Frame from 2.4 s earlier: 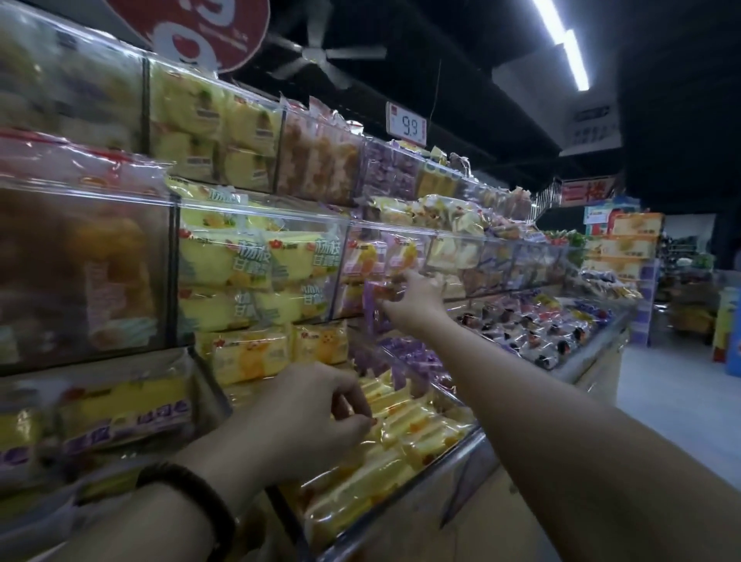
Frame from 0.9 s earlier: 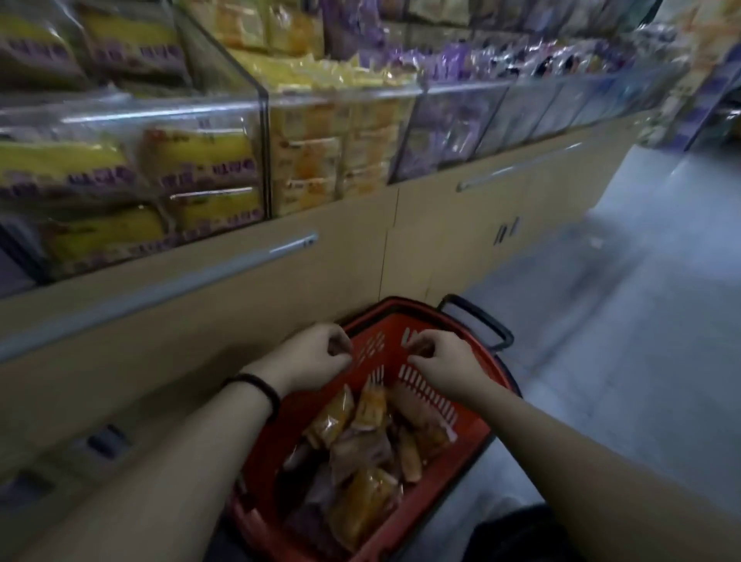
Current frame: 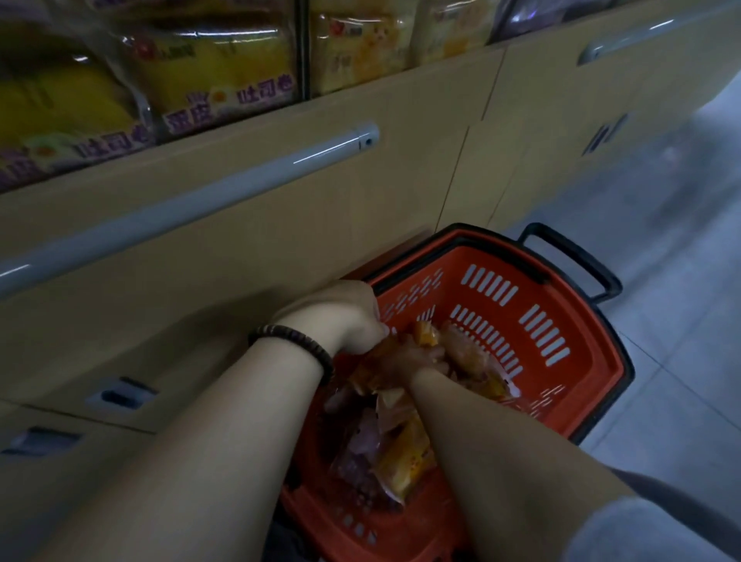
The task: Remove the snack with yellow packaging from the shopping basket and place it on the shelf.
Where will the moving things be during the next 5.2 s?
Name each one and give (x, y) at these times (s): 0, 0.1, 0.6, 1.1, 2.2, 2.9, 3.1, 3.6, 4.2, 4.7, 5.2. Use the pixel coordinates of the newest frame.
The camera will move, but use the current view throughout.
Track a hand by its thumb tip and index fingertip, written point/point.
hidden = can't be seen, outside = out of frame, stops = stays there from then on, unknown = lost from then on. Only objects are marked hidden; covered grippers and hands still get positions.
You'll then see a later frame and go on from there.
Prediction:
yellow cake packet: (370, 371) (370, 370) (398, 319) (470, 249) (522, 188) (557, 95) outside hidden outside outside outside
yellow cake packet: (425, 337) (424, 336) (438, 295) (558, 266) (535, 232) (648, 144) (676, 91) outside outside outside outside
left hand: (394, 320)/(378, 320) (392, 321)/(373, 319) (389, 339)/(365, 298) (457, 273)/(422, 256) (542, 231)/(482, 183) (587, 163)/(491, 113) (595, 172)/(505, 45) unknown
right hand: (372, 372)/(394, 335) (375, 368)/(406, 333) (391, 309)/(412, 307) (549, 249)/(522, 243) (578, 267)/(597, 203) (739, 130)/(649, 142) outside unknown

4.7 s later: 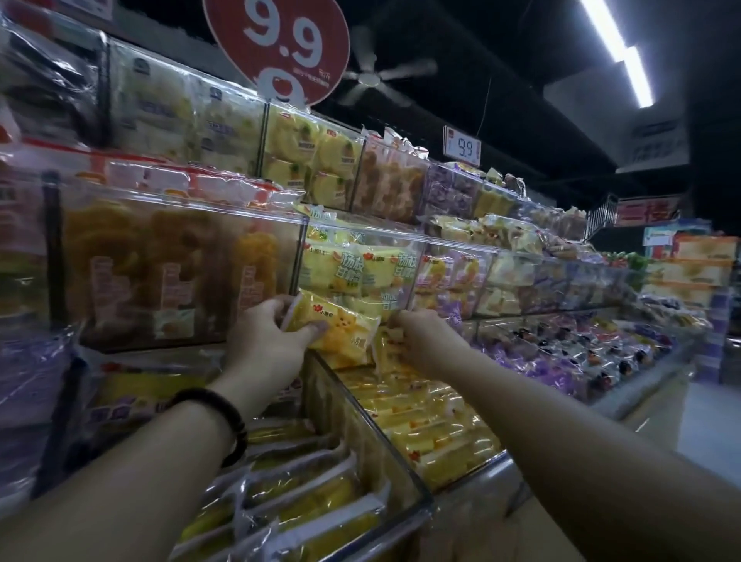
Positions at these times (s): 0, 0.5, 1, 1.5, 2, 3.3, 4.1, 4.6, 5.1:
yellow cake packet: (333, 328) (342, 325) (342, 353) (362, 361) stops
yellow cake packet: (391, 345) (404, 358) stops
left hand: (327, 314)/(302, 300) (338, 313)/(311, 303) (324, 313)/(321, 323) (354, 345)/(350, 335) outside outside outside outside outside
right hand: (403, 349)/(390, 327) (365, 337)/(359, 295) (368, 367)/(344, 325) (463, 384)/(456, 359) outside outside outside outside outside

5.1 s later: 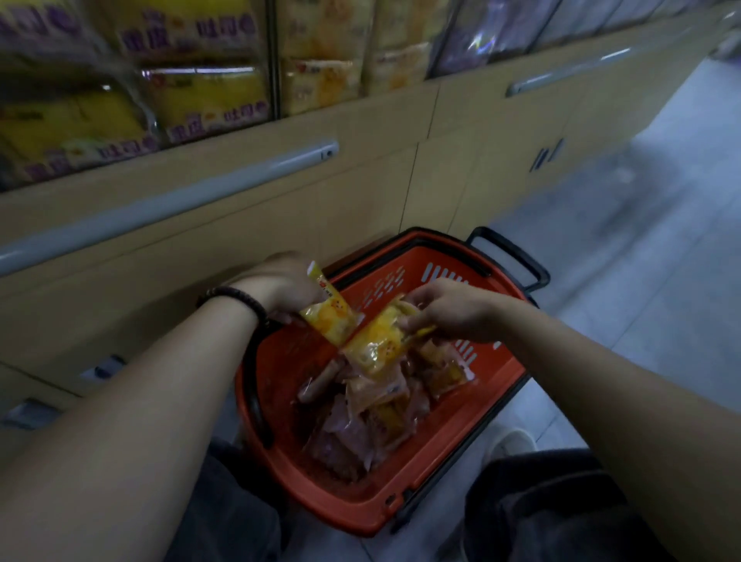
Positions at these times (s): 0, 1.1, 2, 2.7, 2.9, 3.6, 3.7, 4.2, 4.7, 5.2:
yellow cake packet: (328, 311) (348, 207) outside outside outside outside outside outside stops
yellow cake packet: (380, 338) (417, 216) outside outside outside outside outside outside stops
left hand: (325, 290)/(313, 290) (410, 202)/(365, 193) outside outside outside outside outside outside (421, 266)/(406, 267) (380, 316)/(371, 317)
right hand: (403, 326)/(400, 324) (408, 241)/(424, 177) outside outside outside outside outside outside (415, 240)/(419, 245) (407, 344)/(416, 341)

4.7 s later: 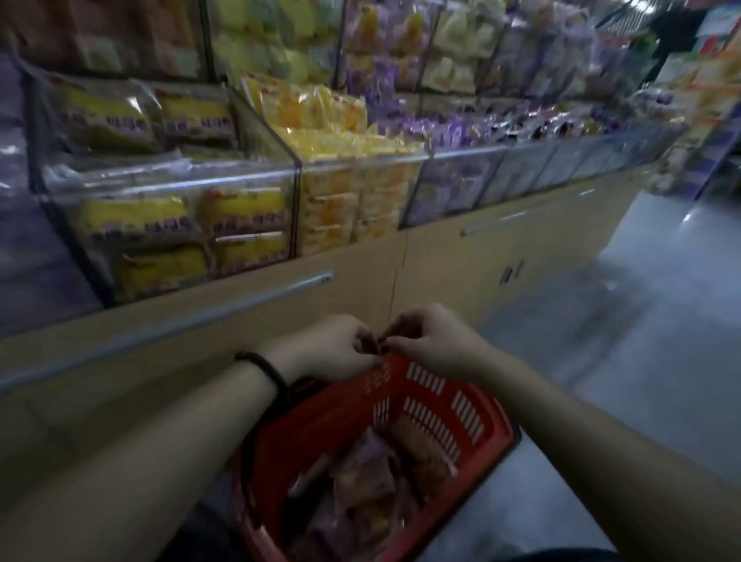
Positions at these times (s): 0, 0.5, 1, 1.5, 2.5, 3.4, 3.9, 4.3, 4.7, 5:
yellow cake packet: hidden hidden (405, 428) (400, 432) (374, 366) (367, 302) (358, 285) (363, 279) (400, 247) (400, 190)
yellow toast roll packet with purple lettering: (432, 472) (432, 472) (432, 472) (424, 471) (428, 408) (417, 318) (442, 302) (400, 301) (366, 294) (314, 231)
left hand: (387, 356)/(378, 357) (364, 400)/(357, 402) (368, 403)/(356, 405) (367, 408)/(353, 410) (371, 374)/(355, 362) (377, 322)/(352, 307) (376, 303)/(375, 305) (387, 297)/(376, 296) (400, 297)/(388, 272) (309, 242)/(328, 181)
right hand: (383, 337)/(387, 340) (390, 431)/(400, 429) (413, 452)/(425, 439) (409, 446)/(418, 440) (426, 382)/(427, 377) (430, 323)/(414, 307) (431, 309)/(431, 302) (418, 291)/(416, 292) (396, 266)/(401, 259) (407, 217)/(405, 187)

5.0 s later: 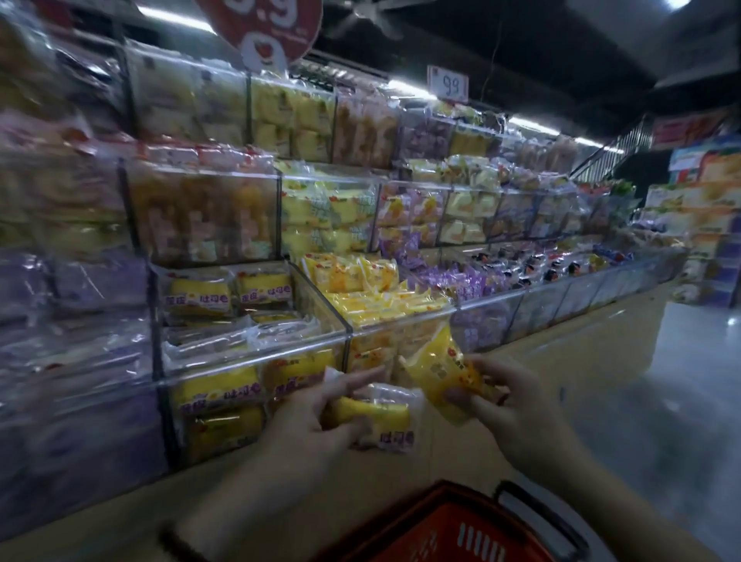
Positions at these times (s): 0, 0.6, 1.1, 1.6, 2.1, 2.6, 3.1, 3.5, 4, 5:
yellow cake packet: (443, 373) (359, 265) (331, 276) (346, 276) stops
yellow toast roll packet with purple lettering: (376, 416) (225, 256) (218, 264) (215, 284) (211, 306) stops
yellow cake packet: outside outside outside outside outside outside outside outside outside (428, 521)
left hand: (367, 419)/(385, 369) (221, 263)/(219, 241) (211, 275)/(206, 253) (209, 286)/(197, 270) (199, 289)/(201, 292) (253, 280)/(256, 264) outside outside outside (422, 518)/(417, 512)
right hand: (450, 392)/(446, 367) (365, 270)/(359, 247) (348, 277)/(331, 259) (229, 287)/(230, 262) (224, 311)/(222, 284) (289, 308)/(286, 306) outside outside outside outside/(439, 515)

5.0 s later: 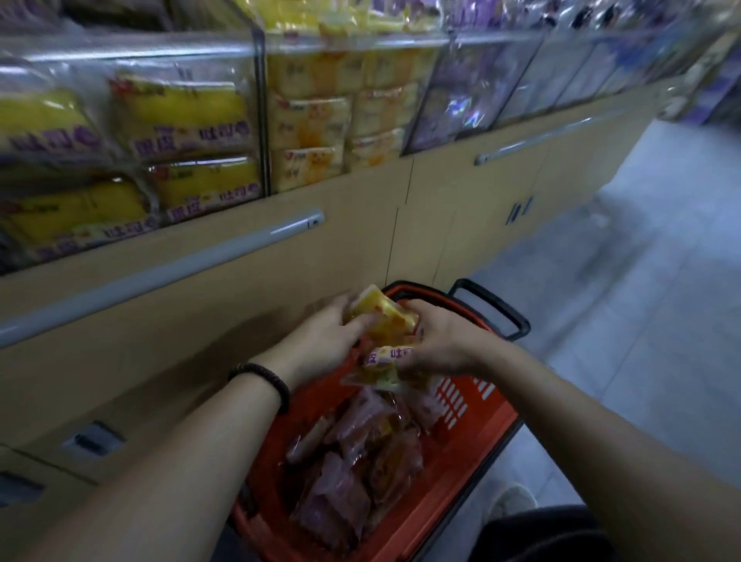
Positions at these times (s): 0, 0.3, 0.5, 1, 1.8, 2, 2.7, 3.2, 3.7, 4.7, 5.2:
yellow cake packet: (383, 316) (350, 241) (388, 237) (404, 255) outside outside outside outside outside outside hidden
yellow toast roll packet with purple lettering: (388, 365) (409, 292) (406, 286) (420, 316) outside outside outside outside outside outside hidden
left hand: (377, 314)/(372, 309) (339, 238)/(357, 260) (357, 238)/(394, 267) (388, 253)/(399, 259) outside outside outside outside outside (339, 243)/(317, 238) (342, 409)/(326, 407)
right hand: (390, 367)/(395, 311) (420, 317)/(427, 239) (403, 305)/(427, 241) (426, 251)/(438, 201) outside outside outside outside outside (330, 211)/(312, 216) (389, 399)/(395, 401)

